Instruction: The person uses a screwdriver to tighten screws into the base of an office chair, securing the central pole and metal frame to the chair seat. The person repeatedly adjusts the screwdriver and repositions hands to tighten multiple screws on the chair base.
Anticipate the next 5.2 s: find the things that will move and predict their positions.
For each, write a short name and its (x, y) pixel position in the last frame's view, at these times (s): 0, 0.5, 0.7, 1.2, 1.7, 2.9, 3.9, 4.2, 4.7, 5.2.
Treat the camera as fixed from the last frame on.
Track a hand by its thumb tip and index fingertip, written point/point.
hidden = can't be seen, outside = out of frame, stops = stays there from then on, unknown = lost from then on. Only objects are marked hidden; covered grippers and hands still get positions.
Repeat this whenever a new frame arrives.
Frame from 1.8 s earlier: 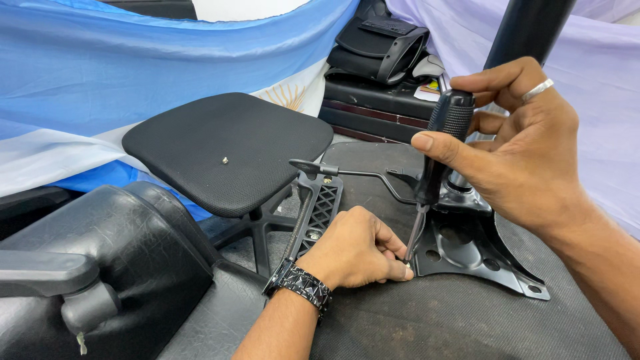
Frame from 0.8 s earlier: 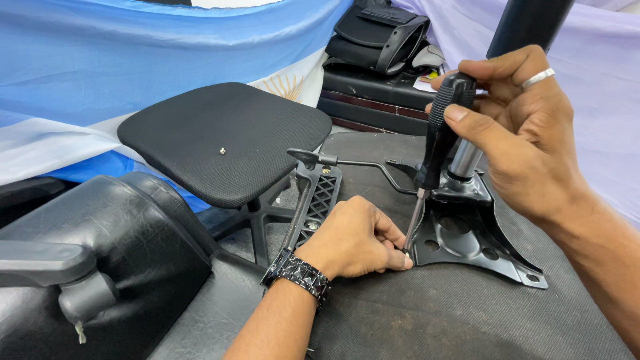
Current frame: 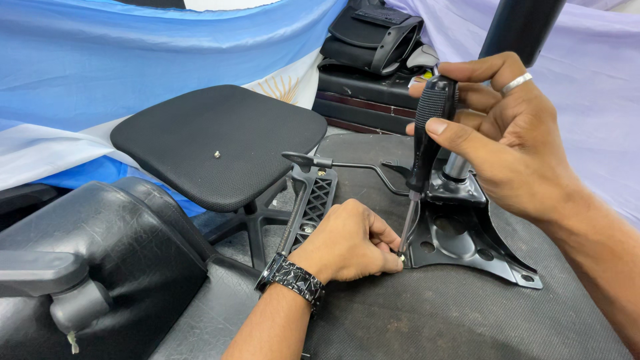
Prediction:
right hand: (439, 126)/(452, 78) (437, 117)/(458, 73) (433, 118)/(453, 71) (434, 121)/(455, 75) (427, 125)/(459, 74) (429, 119)/(450, 76) (426, 121)/(465, 74) (429, 125)/(464, 79) (432, 118)/(470, 78) (442, 128)/(459, 82)

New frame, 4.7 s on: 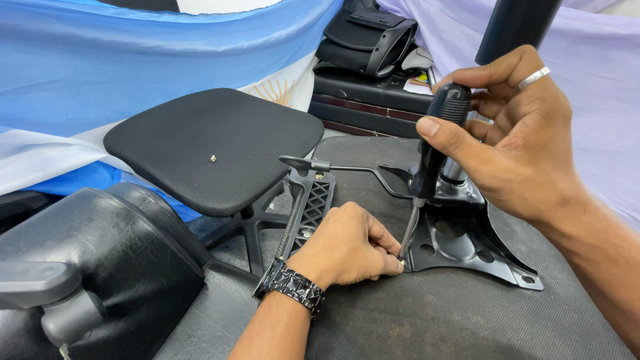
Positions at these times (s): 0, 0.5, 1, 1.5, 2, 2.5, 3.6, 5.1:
right hand: (428, 121)/(464, 82) (438, 132)/(453, 87) (434, 131)/(454, 87) (427, 134)/(450, 83) (431, 138)/(455, 84) (433, 145)/(450, 85) (425, 137)/(470, 87) (427, 144)/(453, 88)

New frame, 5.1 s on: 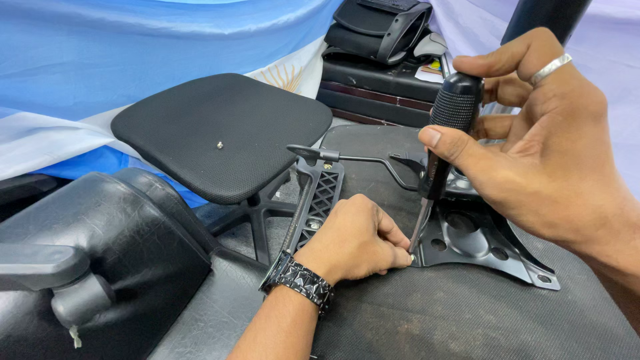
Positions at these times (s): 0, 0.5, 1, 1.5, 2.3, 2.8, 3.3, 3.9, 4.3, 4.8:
black-handled screwdriver: (438, 165) (496, 149) (426, 214) (425, 215) (426, 216) (429, 214) (417, 217) (490, 181) (486, 152) (501, 133)
small metal screw: (412, 257) (409, 253) (403, 248) stops
small metal screw: hidden hidden hidden hidden hidden hidden hidden (381, 131) (418, 149) (450, 165)
left hand: (404, 260)/(401, 249) (400, 253)/(401, 246) (356, 177)/(354, 171) (239, 236)/(241, 240) outside unknown
right hand: (440, 129)/(470, 71) (490, 68)/(493, 42) (392, 240)/(415, 228) (389, 240)/(425, 244) (396, 242)/(426, 248) (398, 241)/(428, 243) (391, 243)/(418, 232) (430, 169)/(425, 168) (429, 154)/(438, 128) (457, 168)/(463, 154)

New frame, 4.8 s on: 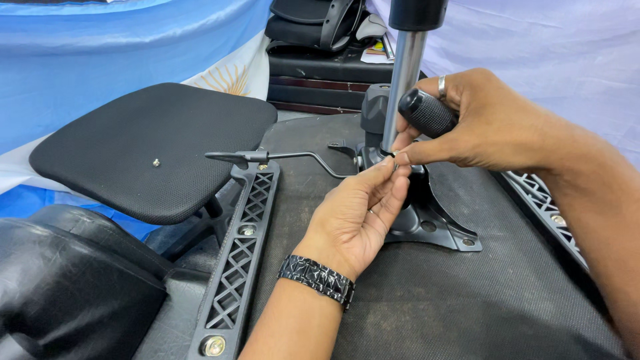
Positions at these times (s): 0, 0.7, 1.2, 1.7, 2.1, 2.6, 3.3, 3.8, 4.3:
black-handled screwdriver: (440, 120) (487, 193) (482, 206) (500, 184) (501, 187) (510, 195) (550, 182) (473, 151) (498, 160)
small metal screw: (397, 158) (469, 235) (466, 239) (475, 224) (469, 225) (479, 232) (454, 232) (459, 226) (359, 127)
black metal chair mounting plate with central pole: (390, 160) (390, 160) (390, 160) (390, 160) (390, 160) (390, 160) (390, 160) (417, 158) (436, 168)
left hand: (388, 159)/(396, 162) (388, 206)/(387, 209) (388, 207)/(386, 211) (392, 208)/(391, 211) (406, 203)/(399, 204) (490, 240)/(468, 229) (457, 235)/(456, 216) (459, 228)/(456, 218) (359, 122)/(351, 120)
right hand: (402, 162)/(408, 145) (473, 240)/(476, 217) (481, 241)/(482, 227) (492, 220)/(488, 206) (484, 219)/(487, 209) (483, 226)/(496, 217) (466, 144)/(481, 156) (437, 83)/(417, 110) (454, 90)/(427, 122)

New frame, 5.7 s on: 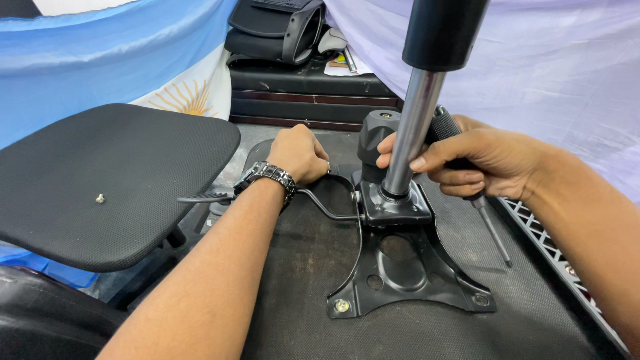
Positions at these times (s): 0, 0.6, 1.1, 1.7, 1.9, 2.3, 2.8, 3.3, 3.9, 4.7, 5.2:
black-handled screwdriver: (468, 175) (403, 83) (353, 87) (346, 89) (343, 89) (338, 91) (329, 91) (327, 94) (331, 95) stops
black metal chair mounting plate with central pole: (394, 201) (372, 204) stops
left hand: (324, 166)/(326, 161) (327, 170)/(326, 162) (331, 170)/(324, 164) (329, 168)/(324, 162) (328, 169)/(325, 163) (327, 170)/(321, 164) (323, 168)/(313, 172) (325, 170)/(315, 174) stops
right hand: (426, 164)/(397, 153) outside (349, 53)/(376, 22) (334, 61)/(362, 24) (330, 60)/(356, 25) (335, 56)/(339, 13) (331, 63)/(328, 18) (323, 71)/(336, 23) (332, 54)/(342, 22) (330, 54)/(345, 28) (327, 61)/(347, 34)

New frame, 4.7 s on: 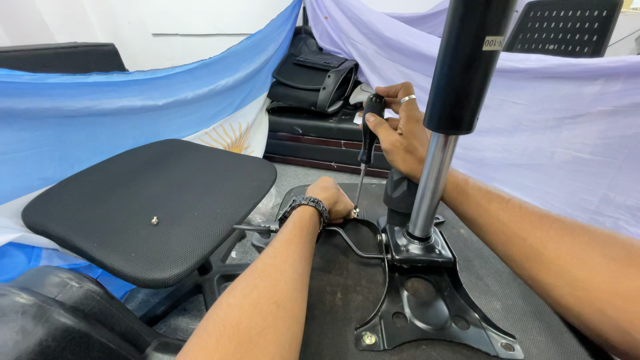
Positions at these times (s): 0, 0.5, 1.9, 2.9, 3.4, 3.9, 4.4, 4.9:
black-handled screwdriver: (367, 148) (365, 149) (360, 150) (348, 151) (343, 153) (341, 153) (341, 157) (339, 158)
small metal screw: (355, 212) (355, 212) (354, 213) (344, 217) (341, 218) (342, 220) (339, 220) (336, 222)
left hand: (353, 217)/(342, 217) (353, 217)/(345, 217) (353, 217)/(349, 214) (344, 220)/(334, 212) (341, 220)/(328, 219) (340, 223)/(330, 216) (343, 240)/(335, 221) (339, 245)/(329, 223)
right hand: (367, 112)/(381, 90) (364, 117)/(382, 94) (350, 115)/(366, 96) (344, 124)/(358, 95) (336, 131)/(350, 95) (338, 138)/(347, 97) (336, 133)/(346, 99) (329, 140)/(346, 104)

